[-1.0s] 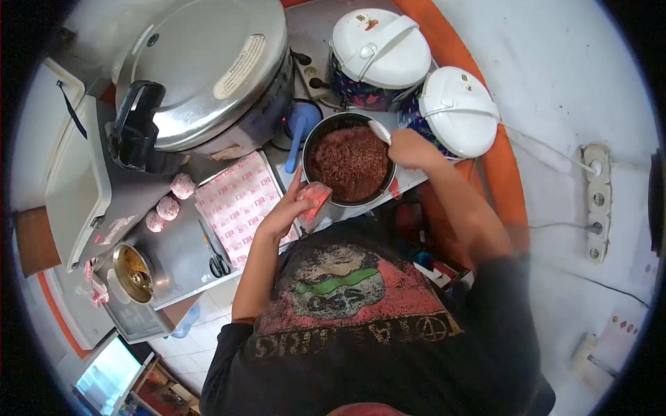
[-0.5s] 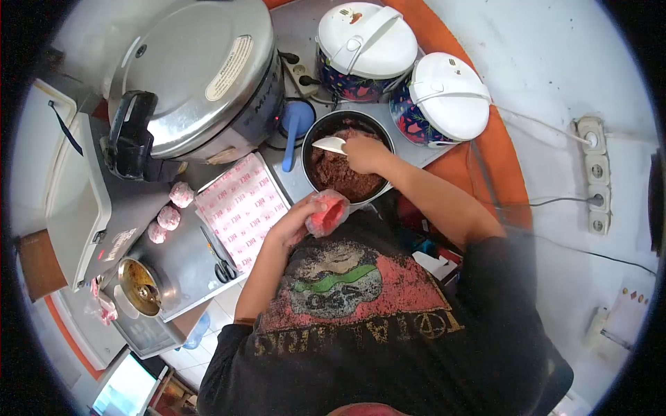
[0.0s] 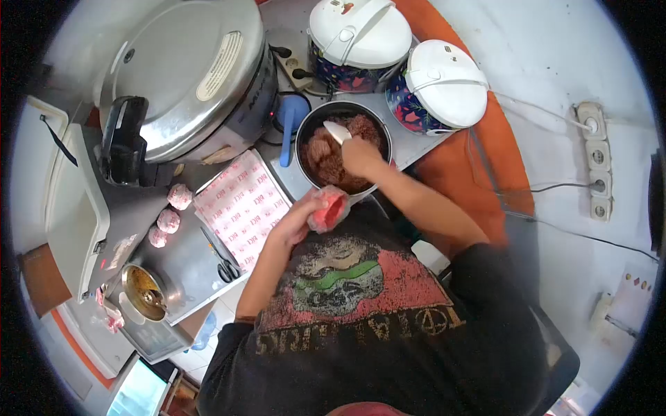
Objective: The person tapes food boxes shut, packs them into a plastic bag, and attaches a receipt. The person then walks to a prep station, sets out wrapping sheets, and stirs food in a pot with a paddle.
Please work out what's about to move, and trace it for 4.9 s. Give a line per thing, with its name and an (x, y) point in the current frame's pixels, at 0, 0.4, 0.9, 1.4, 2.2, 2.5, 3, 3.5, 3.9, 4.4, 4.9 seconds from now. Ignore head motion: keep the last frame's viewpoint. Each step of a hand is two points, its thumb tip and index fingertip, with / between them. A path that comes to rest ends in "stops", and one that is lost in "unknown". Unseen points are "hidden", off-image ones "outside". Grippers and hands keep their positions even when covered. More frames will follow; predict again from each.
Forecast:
white rice paddle: (339, 132) (354, 123) (337, 150) (340, 126) (338, 150) (345, 154) (350, 166) (360, 172) (365, 170) (359, 162) (353, 127)
red plastic-lined rice mold: (329, 209) (322, 207) (322, 206) (323, 209) (324, 204) (324, 206) (316, 210) (317, 207) (309, 202) (319, 205) (318, 201)
dark pot of red rice: (343, 149) (343, 149) (343, 149) (343, 149) (343, 149) (343, 149) (343, 149) (343, 149) (343, 149) (343, 149) (323, 139)
left hand: (321, 200)/(328, 187) (317, 200)/(306, 178) (315, 199)/(308, 181) (316, 199)/(304, 181) (316, 196)/(306, 182) (317, 198)/(307, 182) (306, 201)/(308, 181) (305, 200)/(307, 180) (298, 195)/(305, 181) (301, 195)/(317, 189) (302, 193)/(318, 186)
right hand: (352, 149)/(353, 145) (367, 135)/(370, 135) (355, 167)/(356, 163) (357, 136)/(359, 131) (358, 162)/(356, 157) (361, 160)/(361, 154) (366, 170)/(367, 168) (375, 172)/(380, 168) (377, 161)/(381, 158) (378, 146)/(373, 142) (377, 118)/(378, 117)

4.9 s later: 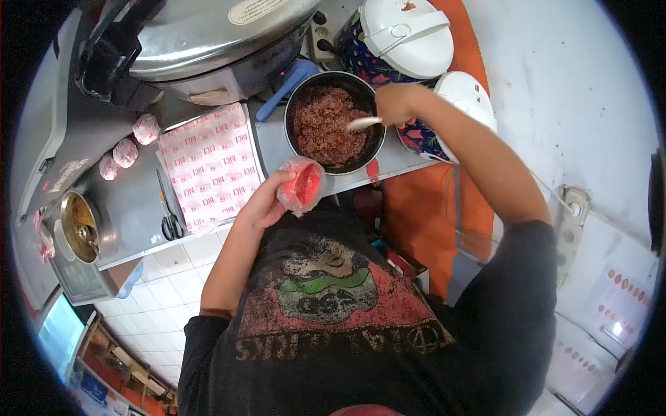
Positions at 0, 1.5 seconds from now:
white rice paddle: (364, 123) (326, 136)
left hand: (289, 172)/(305, 169) (285, 170)/(285, 145)
right hand: (394, 124)/(393, 123) (338, 155)/(345, 160)

